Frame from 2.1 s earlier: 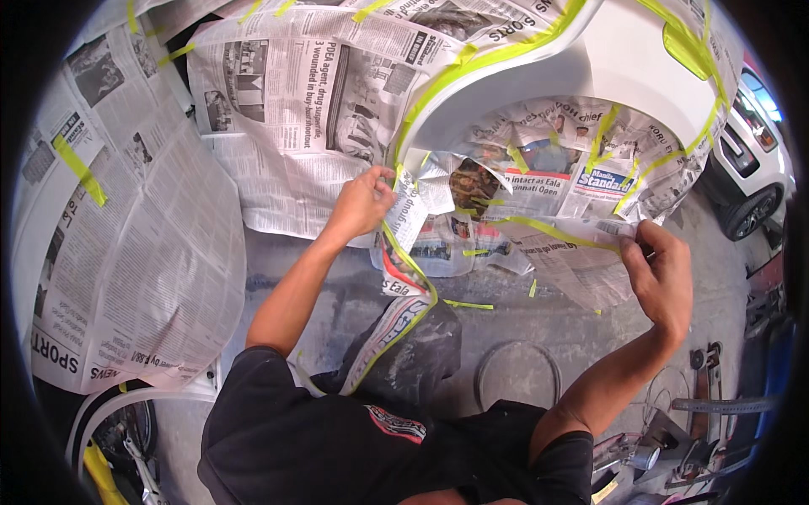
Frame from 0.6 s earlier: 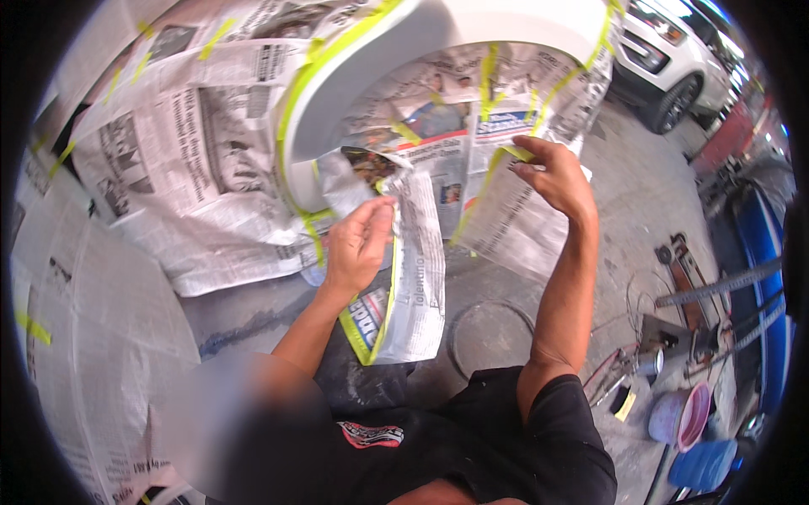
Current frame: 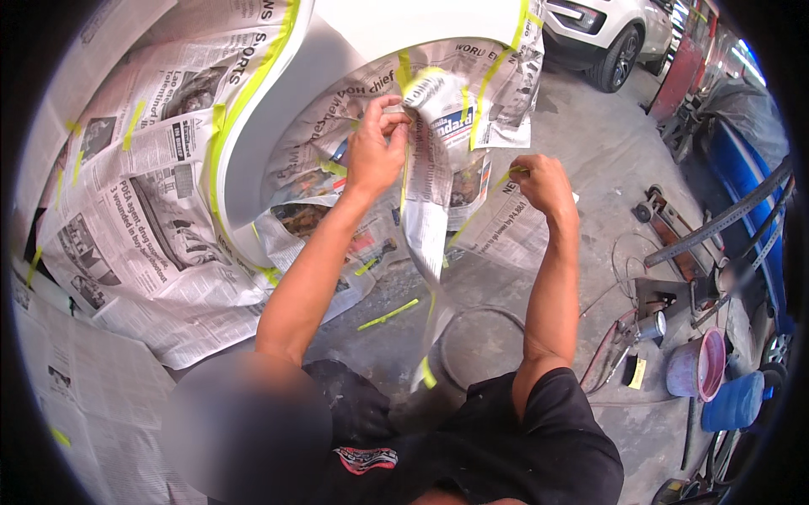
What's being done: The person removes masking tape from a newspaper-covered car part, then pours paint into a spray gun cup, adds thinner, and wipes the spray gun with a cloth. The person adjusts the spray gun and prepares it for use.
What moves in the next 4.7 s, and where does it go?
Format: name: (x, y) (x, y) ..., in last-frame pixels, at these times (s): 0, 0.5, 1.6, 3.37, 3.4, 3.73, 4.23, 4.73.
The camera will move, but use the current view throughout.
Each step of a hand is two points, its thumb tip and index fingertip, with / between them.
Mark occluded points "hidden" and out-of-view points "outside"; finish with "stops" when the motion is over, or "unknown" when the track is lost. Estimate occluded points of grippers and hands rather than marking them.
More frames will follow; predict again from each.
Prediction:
long taped newspaper strip with red stripe: (427, 189) (373, 295) (421, 242) (420, 201) (418, 203) (420, 172) (418, 247) (418, 247)
wide newspaper piece with taped edge: (508, 227) (436, 200) (434, 188) (383, 183) (383, 183) (383, 183) hidden hidden
short taped newspaper piece: hidden hidden hidden (347, 263) (348, 263) (374, 247) (397, 140) (405, 120)
left hand: (405, 129)/(395, 103) (363, 263)/(377, 245) (402, 255)/(404, 239) (365, 330)/(376, 319) (367, 331)/(378, 318) (343, 294)/(359, 283) (336, 218)/(338, 209) (397, 175)/(392, 148)
right hand: (515, 175)/(514, 167) (438, 134)/(445, 128) (440, 153)/(438, 152) (392, 275)/(371, 277) (387, 280)/(364, 283) (385, 237)/(372, 218) (414, 139)/(412, 149) (401, 142)/(405, 156)

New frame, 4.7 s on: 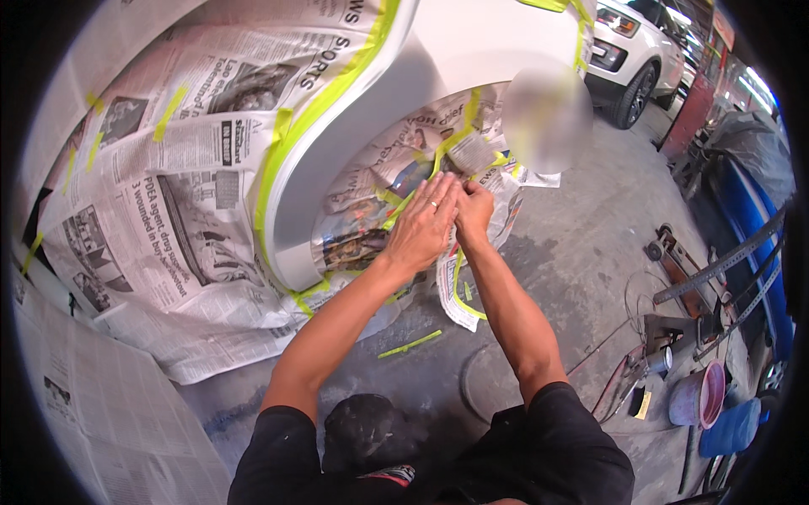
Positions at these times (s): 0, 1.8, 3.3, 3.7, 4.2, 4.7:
metal spray gun with cup and hose: (657, 364) (657, 364) (645, 346) (689, 360) outside outside
round paint-stained cup lid: (669, 360) hidden (658, 339) (712, 366) (689, 499) outside
left hand: (455, 210)/(451, 183) (487, 222)/(510, 198) (637, 346)/(640, 332) (677, 368)/(683, 350) outside/(686, 490) outside
right hand: (452, 175)/(452, 188) (562, 421)/(572, 411) outside outside outside outside

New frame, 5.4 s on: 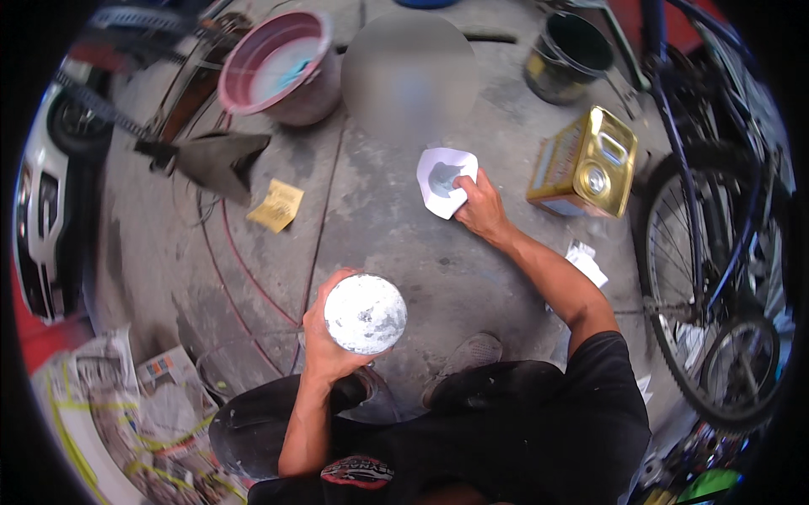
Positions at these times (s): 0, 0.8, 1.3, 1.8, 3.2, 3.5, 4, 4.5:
metal spray gun with cup and hose: (362, 323) (480, 282) (476, 275) (476, 264) (453, 286) (427, 285) (416, 288) (470, 284)
round paint-stained cup lid: (365, 313) (408, 203) (435, 190) (438, 199) (512, 287) stops
folded white paper with gray paint stain: (446, 181) (500, 198) (556, 252) (538, 242) (555, 237) stops
plastic mixing cup coated with gray paint: hidden (501, 261) (501, 261) (501, 261) (501, 261) (473, 234) (474, 261) (638, 368)
flat metal stirring stick: (533, 183) (526, 199) (526, 199) (526, 199) (526, 199) (508, 185) (487, 185) (596, 240)
left hand: (396, 338)/(355, 273) (450, 273)/(452, 226) (464, 271)/(457, 209) (463, 268)/(454, 211) (434, 293)/(410, 213) (415, 301)/(394, 226) (415, 306)/(383, 227) (418, 291)/(422, 211)
right hand: (458, 201)/(458, 184) (493, 235)/(499, 223) (550, 258)/(546, 260) (539, 251)/(554, 249) (496, 214)/(507, 217) (470, 201)/(483, 203) (463, 216)/(471, 217) (504, 221)/(514, 217)

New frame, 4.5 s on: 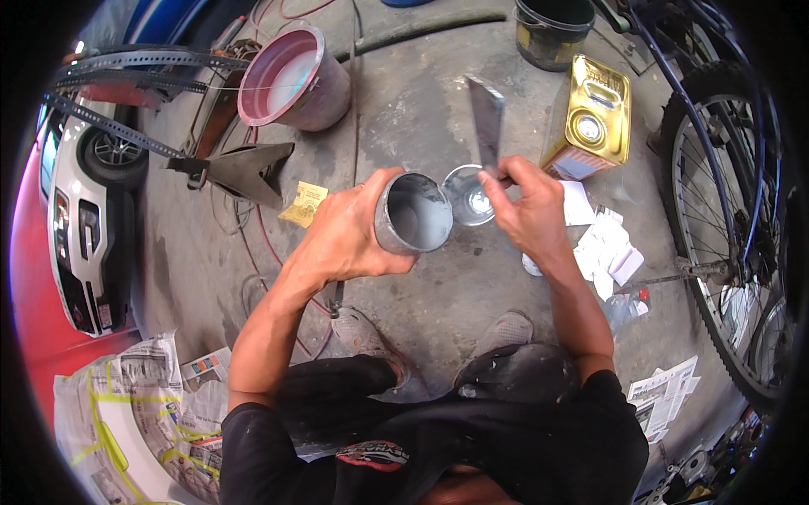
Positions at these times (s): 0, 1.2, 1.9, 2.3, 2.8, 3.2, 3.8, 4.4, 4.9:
metal spray gun with cup and hose: (411, 215) (450, 211) (452, 168) (449, 144) (457, 126) (454, 113) (429, 110) (446, 120) (450, 126)
plastic mixing cup coated with gray paint: (469, 196) (507, 225) (502, 160) (457, 114) (468, 107) (483, 100) (519, 64) (513, 61) (521, 69)
flat metal stirring stick: (487, 126) (496, 170) (499, 107) (465, 89) (492, 102) (528, 76) (548, 29) (546, 22) outside
left hand: (409, 253)/(402, 177) (421, 244)/(428, 192) (423, 195)/(433, 145) (429, 168)/(432, 132) (439, 148)/(446, 113) (446, 134)/(449, 95) (427, 127)/(429, 85) (437, 139)/(439, 105) (447, 145)/(440, 98)
right hand: (487, 177)/(496, 172) (479, 197)/(484, 192) (483, 152)/(490, 151) (477, 136)/(482, 133) (484, 131)/(491, 128) (505, 108)/(512, 107) (541, 64)/(543, 62) (538, 56)/(540, 53) (530, 42)/(535, 27)

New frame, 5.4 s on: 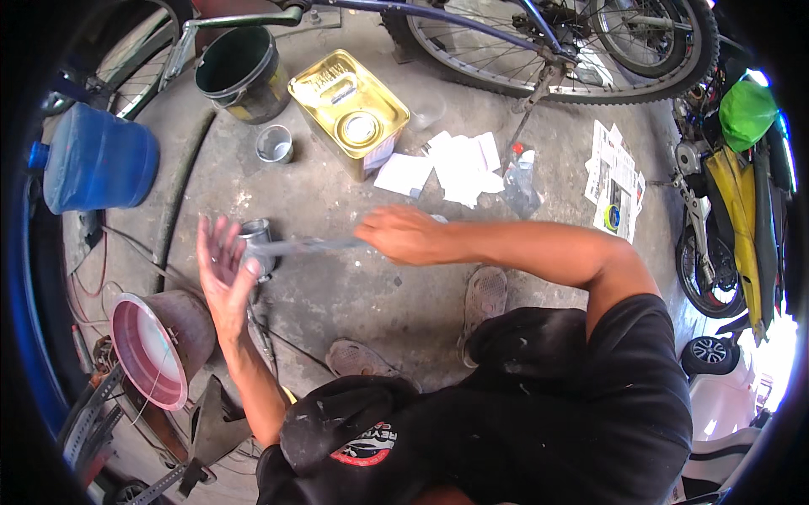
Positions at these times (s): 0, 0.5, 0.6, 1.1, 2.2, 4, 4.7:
flat metal stirring stick: (307, 246) (358, 303) (361, 294) (328, 283) (410, 296) stops
gold rectangular thinner can: (349, 112) (349, 112) (349, 112) (349, 112) (353, 113) (380, 124) (439, 263)
white cloth rag: (464, 167) (464, 167) (464, 167) (464, 174) (450, 208) (471, 225) (470, 217)
left hand: (261, 260)/(214, 220) (336, 310)/(330, 311) (323, 318)/(319, 322) (304, 315)/(290, 308) (374, 84)/(280, 75) (377, 152)/(332, 76) (435, 293)/(437, 208)
right hand: (377, 241)/(367, 235) (376, 267)/(370, 261) (398, 229)/(389, 214) (464, 180)/(466, 171) (441, 199)/(428, 187) (470, 220)/(458, 212) (464, 211)/(447, 200)

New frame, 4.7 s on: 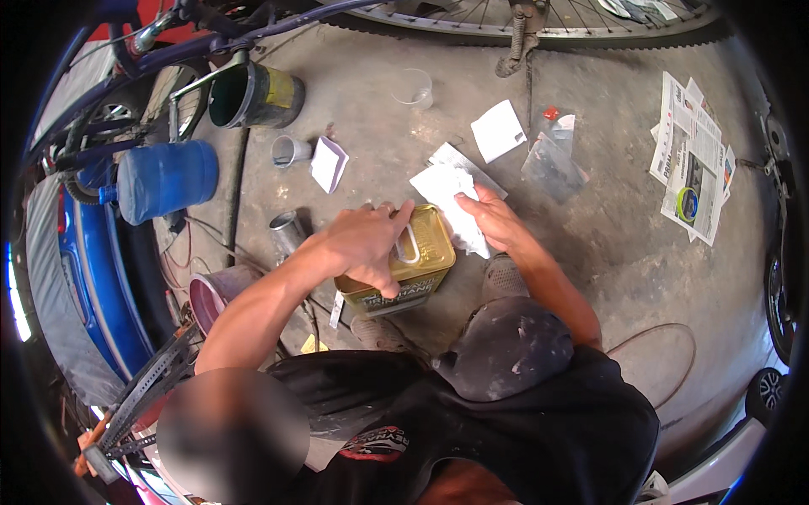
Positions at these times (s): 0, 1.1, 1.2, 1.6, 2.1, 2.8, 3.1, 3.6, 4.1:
flat metal stirring stick: (338, 308) (338, 308) (338, 308) (338, 308) (338, 308) (333, 268) (325, 263) (253, 291) (264, 301)
gold rectangular thinner can: (398, 259) (425, 245) (423, 244) (424, 243) (379, 169) (332, 170) (251, 247) stops
white cloth rag: (453, 205) (484, 186) (479, 183) (475, 177) (370, 107) (376, 93) (333, 196) (264, 278) (269, 171)
left hand: (384, 289)/(406, 199) (451, 244)/(455, 199) (450, 242)/(454, 200) (453, 236)/(451, 196) (363, 222)/(351, 139) (341, 275)/(322, 266) (338, 281)/(336, 282) (277, 277)/(290, 269) (286, 326)/(301, 332)
right hand: (457, 195)/(445, 182) (484, 182)/(476, 162) (482, 183)/(475, 164) (479, 177)/(472, 160) (395, 118)/(370, 103) (397, 96)/(368, 80) (329, 180)/(303, 168) (270, 286)/(263, 264) (257, 152)/(268, 132)

